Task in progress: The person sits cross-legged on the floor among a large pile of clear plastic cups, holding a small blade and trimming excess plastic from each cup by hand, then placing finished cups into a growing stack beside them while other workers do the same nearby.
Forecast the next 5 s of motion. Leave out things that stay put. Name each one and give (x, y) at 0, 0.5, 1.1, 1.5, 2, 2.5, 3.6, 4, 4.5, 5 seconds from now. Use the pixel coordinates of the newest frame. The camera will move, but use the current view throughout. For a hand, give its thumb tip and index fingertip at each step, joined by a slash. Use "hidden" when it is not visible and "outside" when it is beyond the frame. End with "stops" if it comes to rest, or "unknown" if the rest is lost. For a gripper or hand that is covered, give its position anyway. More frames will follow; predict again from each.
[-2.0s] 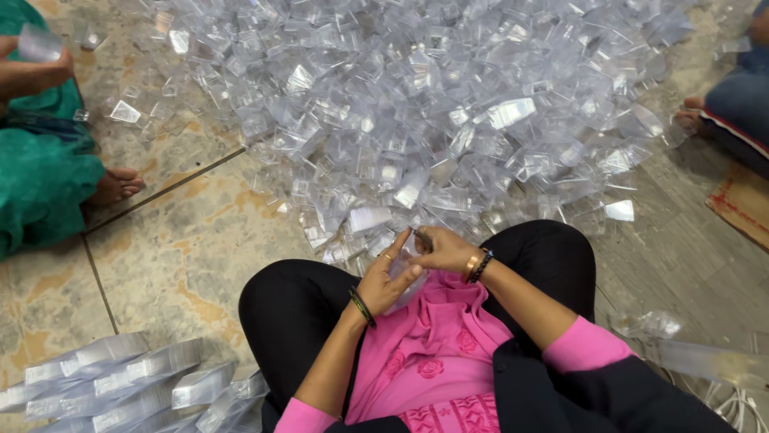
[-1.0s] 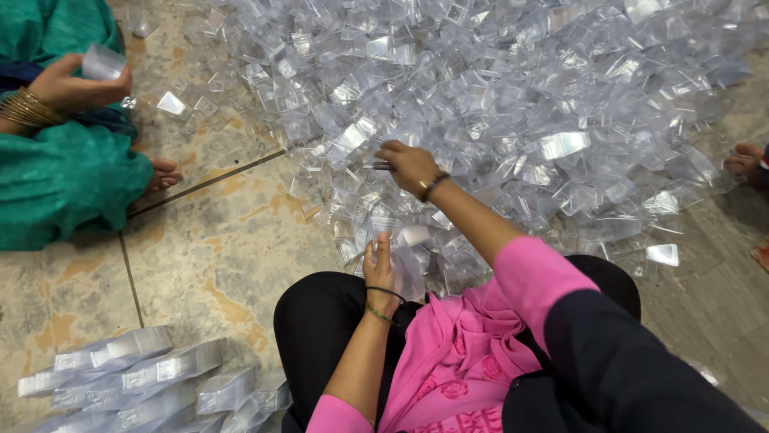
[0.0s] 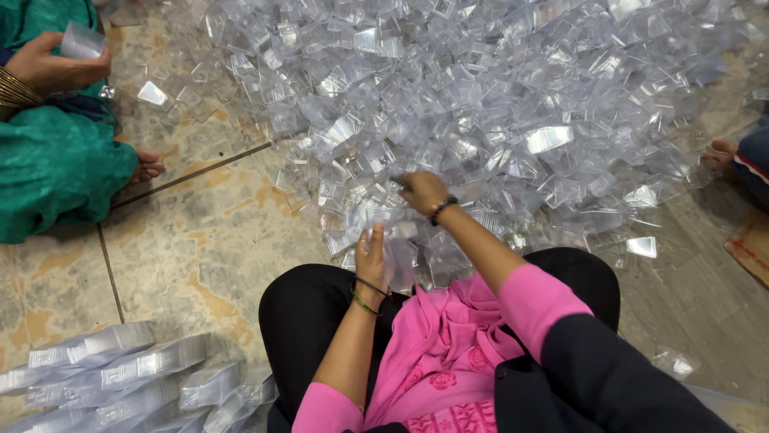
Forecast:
small dark metal blade: (400, 182) (449, 243) (481, 275) (486, 280) (456, 331) (437, 323) (404, 190) (472, 221) (460, 265) (449, 310)
long stack of clear plastic cups: (400, 262) (412, 271) (411, 321) (414, 314) (413, 299) (389, 294) (390, 270) (412, 293) (436, 308) (398, 282)
left hand: (376, 230)/(371, 228) (426, 259)/(421, 247) (400, 271)/(420, 270) (376, 269)/(418, 265) (358, 284)/(381, 255) (352, 265)/(377, 250) (367, 231)/(390, 237) (405, 249)/(424, 257) (440, 294)/(434, 253) (358, 253)/(370, 227)
right hand: (399, 189)/(398, 182) (440, 255)/(429, 250) (459, 282)/(449, 269) (456, 289)/(454, 267) (427, 339)/(447, 297) (417, 331)/(421, 297) (410, 189)/(408, 186) (459, 236)/(460, 237) (445, 276)/(440, 266) (420, 328)/(415, 307)

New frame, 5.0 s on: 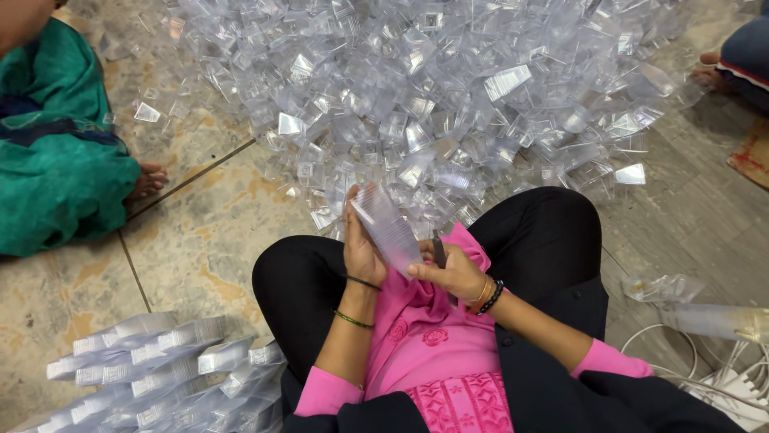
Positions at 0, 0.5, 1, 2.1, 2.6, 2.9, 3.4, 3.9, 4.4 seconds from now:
small dark metal blade: (440, 251) (425, 278) (444, 257) (443, 240) (456, 251) (461, 251) (453, 249) (436, 271) (438, 253)
long stack of clear plastic cups: (387, 231) (387, 236) (393, 229) (412, 260) (419, 288) (418, 285) (412, 277) (393, 263) (398, 252)
left hand: (344, 208)/(355, 185) (337, 218)/(364, 192) (350, 218)/(354, 192) (416, 290)/(387, 214) (417, 289)/(403, 237) (417, 283)/(409, 250) (412, 278)/(402, 245) (344, 215)/(353, 204) (346, 232)/(408, 211)
right hand: (413, 270)/(408, 254) (404, 278)/(419, 243) (415, 269)/(420, 245) (413, 265)/(408, 209) (428, 270)/(429, 245) (434, 282)/(433, 244) (426, 272)/(424, 228) (422, 301)/(404, 246) (419, 275)/(410, 228)

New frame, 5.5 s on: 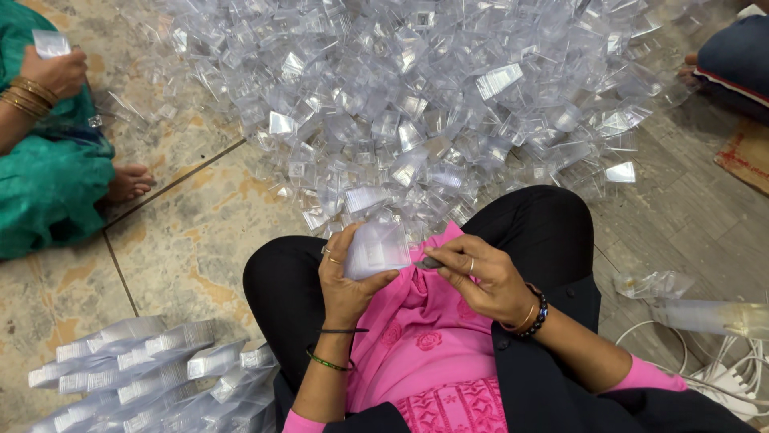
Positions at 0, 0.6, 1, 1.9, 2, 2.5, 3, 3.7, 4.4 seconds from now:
small dark metal blade: (430, 261) (435, 210) (425, 272) (424, 263) (416, 248) (432, 279) (434, 296) (435, 270) (424, 264)
long stack of clear plastic cups: (379, 249) (423, 299) (380, 260) (413, 310) (430, 328) (413, 321) (402, 306) (413, 309) (395, 268)
left hand: (400, 274)/(360, 225) (431, 332)/(419, 268) (400, 282)/(364, 235) (398, 323)/(421, 288) (410, 340)/(442, 304) (394, 330)/(425, 305) (382, 271)/(413, 287) (394, 282)/(416, 288) (362, 250)/(399, 240)
right hand: (440, 271)/(428, 251) (437, 221)/(427, 201) (441, 281)/(427, 263) (436, 268)/(422, 255) (426, 258)/(412, 242) (445, 287)/(430, 272) (452, 301)/(432, 286) (446, 281)/(432, 262) (405, 289)/(407, 233)

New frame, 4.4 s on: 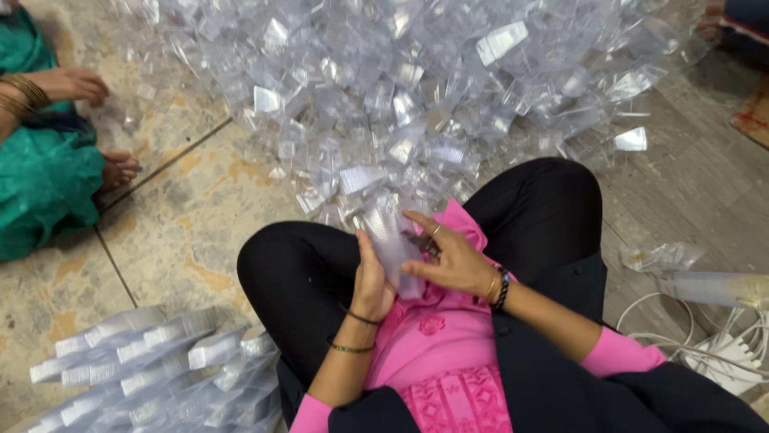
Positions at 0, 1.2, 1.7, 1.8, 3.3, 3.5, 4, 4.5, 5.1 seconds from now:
small dark metal blade: (424, 244) (395, 143) (430, 120) (481, 117) (460, 225) (487, 196) (453, 254) (446, 243) (490, 208)
long stack of clear plastic cups: (394, 250) hidden (163, 310) stops
short stack of clear plastic cups: (362, 177) (362, 177) hidden hidden (427, 256) (422, 242) (418, 265) (414, 247) (398, 251)
left hand: (360, 231)/(398, 219) (216, 282)/(203, 277) (361, 188)/(364, 161) (369, 188)/(365, 154) (413, 250)/(425, 234) (404, 248)/(412, 220) (427, 262)/(422, 234) (431, 253)/(411, 220) (403, 236)/(396, 213)
right hand: (406, 271)/(405, 213) (407, 155)/(414, 148) (438, 125)/(446, 120) (466, 129)/(477, 132) (456, 236)/(440, 222) (456, 207)/(456, 172) (447, 267)/(438, 255) (442, 257)/(434, 246) (467, 222)/(459, 213)

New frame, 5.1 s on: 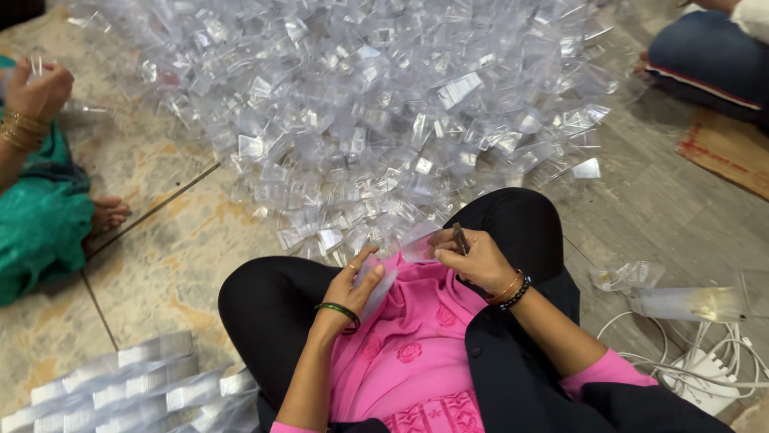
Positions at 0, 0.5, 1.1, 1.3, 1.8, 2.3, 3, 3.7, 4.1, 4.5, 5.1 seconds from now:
small dark metal blade: (460, 239) (427, 279) (428, 262) (431, 260) (435, 280) (436, 264) (441, 271) (434, 267) (469, 235) (444, 265) (385, 192)
short stack of clear plastic cups: (376, 284) (360, 285) (387, 285) (389, 283) (373, 288) (394, 290) (386, 287) (393, 288) (361, 284) (361, 281) (349, 252)
small bunch of nested clear cups: (421, 241) (419, 297) stops
left hand: (380, 269)/(374, 247) (369, 275)/(356, 250) (406, 282)/(388, 259) (402, 282)/(383, 257) (371, 277)/(377, 269) (406, 297)/(396, 265) (392, 293)/(394, 265) (408, 291)/(395, 260) (369, 271)/(368, 257) (360, 270)/(363, 254) (352, 256)/(342, 239)
right hand: (440, 253)/(433, 245) (436, 297)/(424, 281) (414, 284)/(410, 284) (415, 274)/(413, 270) (444, 292)/(427, 276) (419, 285)/(414, 283) (438, 284)/(429, 268) (418, 287)/(411, 280) (461, 245)/(458, 228) (449, 277)/(444, 269) (385, 200)/(394, 194)

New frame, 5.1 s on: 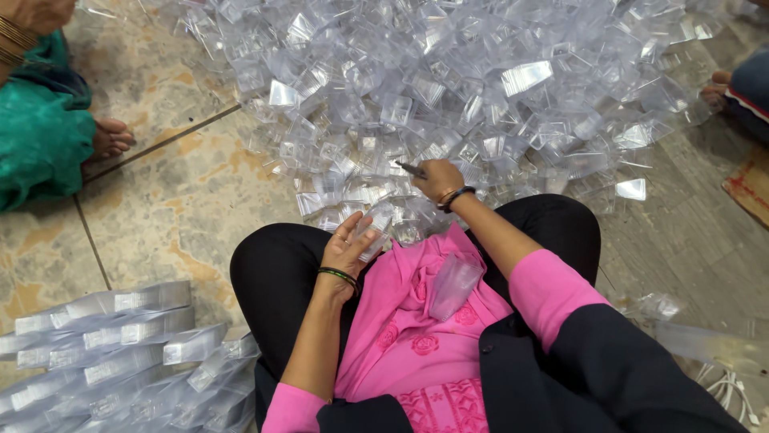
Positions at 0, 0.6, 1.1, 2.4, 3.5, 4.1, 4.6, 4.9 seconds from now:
small dark metal blade: (412, 170) (395, 186) (445, 194) (439, 239) (446, 219) (433, 253) (435, 246) (423, 245)
short stack of clear plastic cups: (370, 231) (369, 231) (379, 240) (371, 235) (403, 265) (388, 260) (390, 258) (382, 254)
left hand: (372, 234)/(362, 214) (351, 221)/(358, 212) (357, 219)/(378, 216) (361, 247)/(362, 205) (403, 301)/(391, 241) (394, 291)/(374, 235) (397, 285)/(379, 233) (384, 279)/(373, 230)
right hand: (411, 179)/(420, 174) (382, 200)/(398, 198) (426, 206)/(426, 209) (442, 254)/(437, 228) (447, 232)/(445, 212) (437, 265)/(430, 244) (436, 260)/(429, 242) (429, 255)/(423, 234)

